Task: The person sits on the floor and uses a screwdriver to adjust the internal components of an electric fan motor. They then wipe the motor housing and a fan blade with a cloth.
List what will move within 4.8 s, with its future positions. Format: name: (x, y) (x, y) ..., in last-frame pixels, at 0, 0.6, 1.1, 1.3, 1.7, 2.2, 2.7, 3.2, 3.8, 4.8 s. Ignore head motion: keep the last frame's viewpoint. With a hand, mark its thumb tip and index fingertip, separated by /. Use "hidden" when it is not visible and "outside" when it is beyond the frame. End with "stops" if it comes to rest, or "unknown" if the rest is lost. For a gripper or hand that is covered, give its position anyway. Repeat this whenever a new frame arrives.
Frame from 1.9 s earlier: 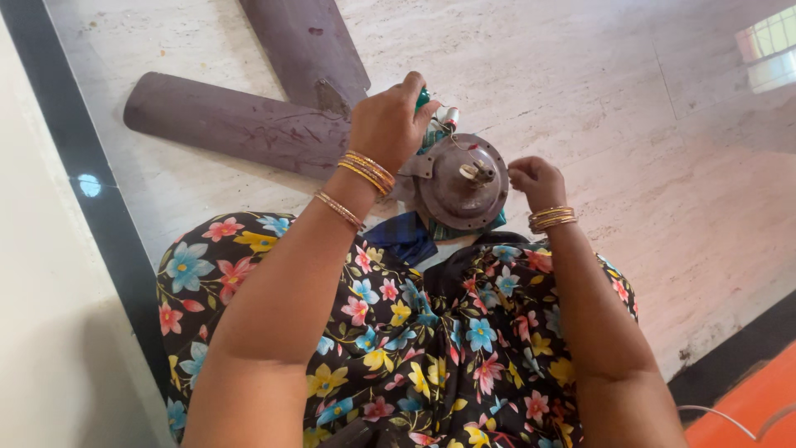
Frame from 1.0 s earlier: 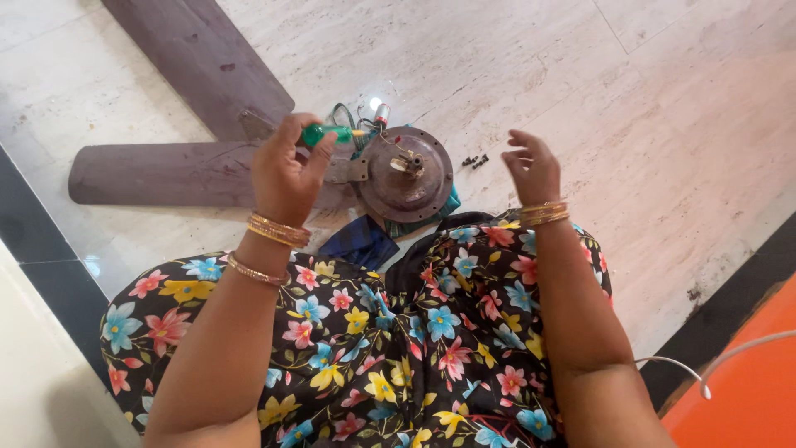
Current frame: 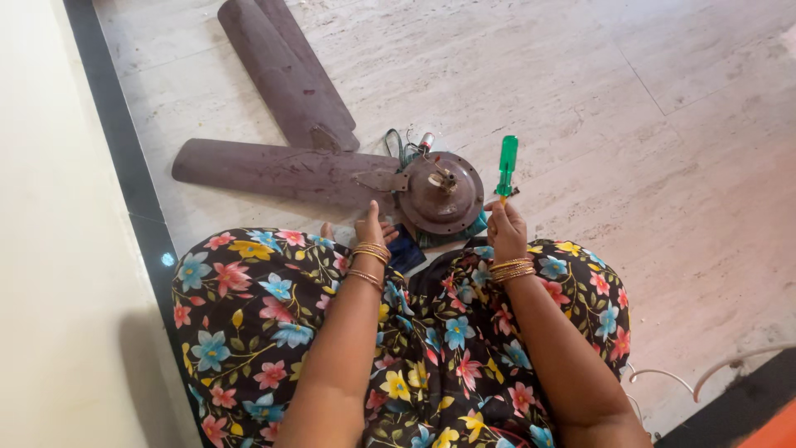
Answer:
green-handled screwdriver: (506, 177) (505, 180) (489, 179) (486, 179) (480, 183) (483, 194) (483, 180) (481, 167) stops
brown fan blade: (289, 173) (280, 152) (311, 96) stops
dark blue cloth: (404, 253) (404, 253) (404, 253) (404, 253) (404, 253) (404, 253) (411, 255) (413, 213) (469, 184) (434, 214)
left hand: (373, 200)/(378, 213) (364, 186)/(351, 177) (329, 159)/(318, 151) (309, 166)/(305, 164) (345, 166)/(328, 157) (399, 215)/(377, 205) (394, 239)/(390, 240) (399, 190)/(405, 192) (402, 200)/(394, 196) (419, 203)/(418, 205)
right hand: (499, 202)/(488, 208) (499, 205)/(488, 211) (486, 204)/(477, 212) (485, 205)/(475, 211) (480, 208)/(478, 201) (487, 219)/(486, 203) (472, 210)/(480, 194) (420, 228)/(417, 197) (450, 210)/(457, 190) (444, 203)/(458, 183)

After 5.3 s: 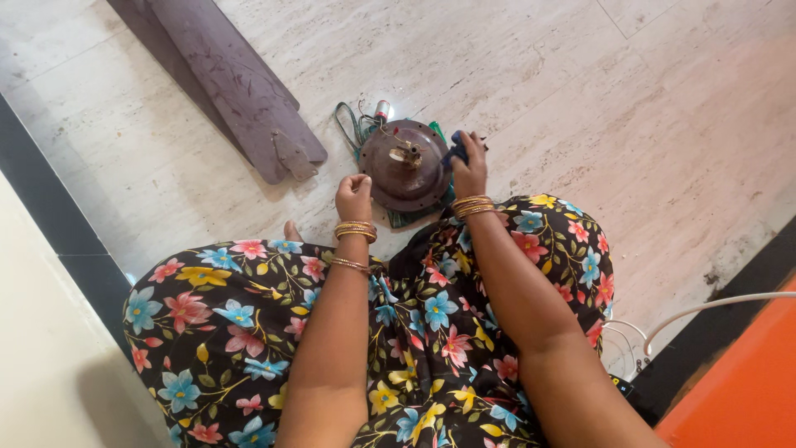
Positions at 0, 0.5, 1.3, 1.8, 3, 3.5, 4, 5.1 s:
dark blue cloth: (456, 151) (389, 196) (442, 154) (444, 180) (481, 158) (462, 167) (450, 156) (424, 116)
left hand: (369, 176)/(368, 176) (367, 175)/(367, 177) (370, 174)/(370, 179) (371, 173)/(372, 178) (380, 178)/(378, 181) (383, 179)/(377, 183) (382, 177)/(376, 179) (375, 151)/(373, 160)
right hand: (455, 158)/(461, 130) (401, 218)/(387, 202) (447, 173)/(445, 154) (453, 185)/(452, 176) (484, 152)/(489, 154) (457, 169)/(473, 170) (459, 156)/(455, 150) (432, 103)/(420, 102)

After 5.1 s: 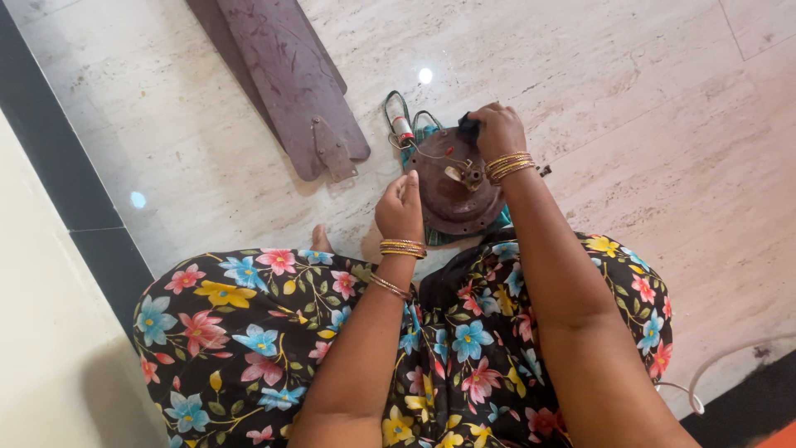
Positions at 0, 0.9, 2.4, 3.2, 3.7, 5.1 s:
dark blue cloth: (468, 126) hidden (462, 224) (459, 215) (482, 206) (504, 179)
white cylindrical fan capacitor: (400, 127) (400, 127) (394, 171) (393, 179) (393, 168) (393, 153)
left hand: (413, 173)/(408, 178) (394, 169)/(398, 175) (395, 169)/(401, 169) (416, 182)/(413, 176) (416, 177)/(416, 168) (408, 172)/(416, 157)
right hand: (484, 121)/(471, 117) (449, 133)/(451, 137) (476, 244)/(459, 233) (470, 229)/(457, 221) (479, 225)/(475, 206) (513, 180)/(506, 167)

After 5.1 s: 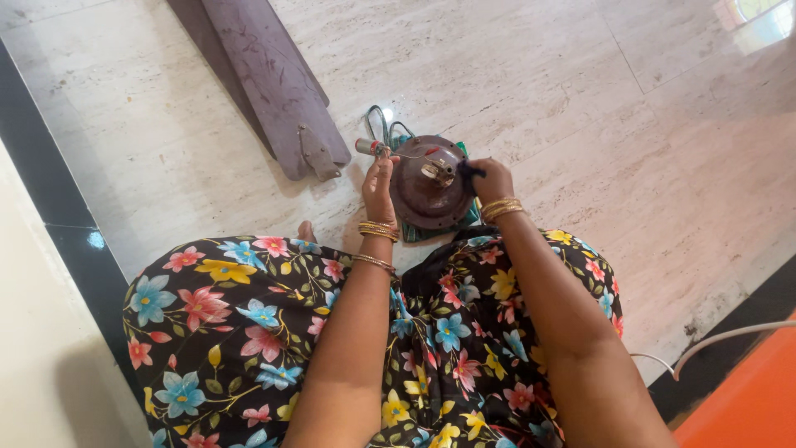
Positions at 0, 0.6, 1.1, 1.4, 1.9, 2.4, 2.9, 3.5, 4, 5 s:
dark blue cloth: (468, 173) (447, 171) (456, 204) (449, 203) (437, 199) (400, 207) (449, 189) (510, 168) (490, 170) (480, 172)
white cylindrical fan capacitor: (368, 147) (370, 147) (371, 150) (369, 156) (368, 156) (375, 152) (372, 148) (428, 147) (395, 155) (407, 171)
left hand: (384, 162)/(390, 151) (383, 164)/(392, 155) (384, 166)/(390, 153) (381, 168)/(390, 161) (381, 169)/(385, 158) (384, 169)/(391, 158) (382, 166)/(393, 160) (420, 176)/(414, 181) (409, 178)/(390, 156) (415, 181)/(407, 179)
right hand: (476, 173)/(469, 162) (440, 161)/(432, 165) (469, 197)/(460, 185) (407, 252)/(389, 242) (433, 220)/(431, 205) (401, 239)/(392, 223) (395, 250)/(383, 243) (508, 176)/(521, 152) (488, 175)/(496, 156) (480, 177)/(485, 160)

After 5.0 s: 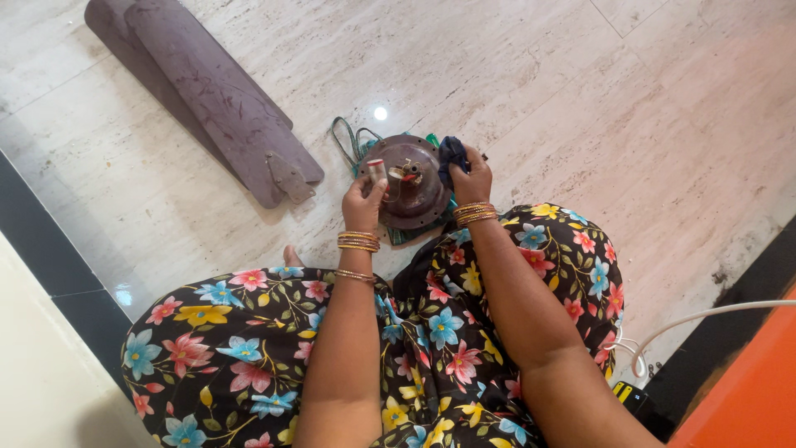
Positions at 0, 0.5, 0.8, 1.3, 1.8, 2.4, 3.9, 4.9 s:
dark blue cloth: (451, 158) (451, 158) (449, 158) (445, 158) (448, 158) (399, 225) (394, 238) (396, 140)
white cylindrical fan capacitor: (377, 172) (381, 181) (391, 183) (391, 181) (394, 181) (384, 189) (366, 188) (348, 169)
left hand: (385, 181)/(379, 180) (388, 192)/(377, 177) (396, 195)/(385, 178) (396, 185)/(386, 176) (397, 188)/(384, 176) (384, 186)/(363, 181) (380, 190)/(354, 185) (360, 175)/(345, 173)
right hand: (452, 163)/(455, 145) (451, 162)/(453, 146) (449, 162)/(452, 145) (446, 163)/(448, 146) (448, 163)/(453, 144) (405, 240)/(391, 230) (403, 255)/(393, 242) (421, 155)/(397, 141)

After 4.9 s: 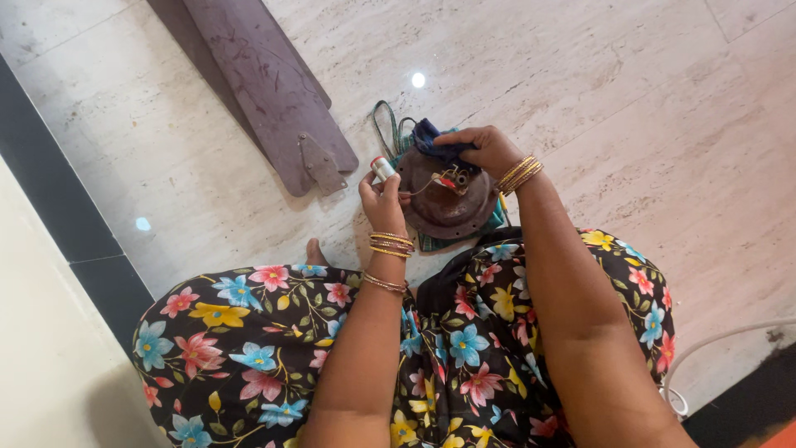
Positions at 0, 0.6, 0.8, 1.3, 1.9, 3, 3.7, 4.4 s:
brown fan blade: (267, 77) (267, 77) (267, 77) (267, 77) (267, 77) (266, 80) (273, 66) (316, 45)
dark blue cloth: (438, 142) (475, 131) (491, 181) (421, 214) (520, 207) (497, 209) (493, 201) (514, 185)
white cylindrical fan capacitor: (383, 169) (389, 162) (384, 167) (400, 186) (493, 233) stops
left hand: (394, 174)/(378, 168) (395, 168)/(377, 161) (394, 169)/(376, 161) (408, 182)/(395, 174) (450, 196)/(455, 202) (343, 166)/(340, 174) (342, 155)/(347, 157) (312, 149)/(301, 131)
right hand: (462, 161)/(439, 143) (487, 145)/(472, 139) (501, 183)/(499, 177) (421, 243)/(408, 221) (527, 216)/(518, 199) (506, 209)/(510, 192) (506, 192)/(501, 179) (512, 189)/(522, 165)

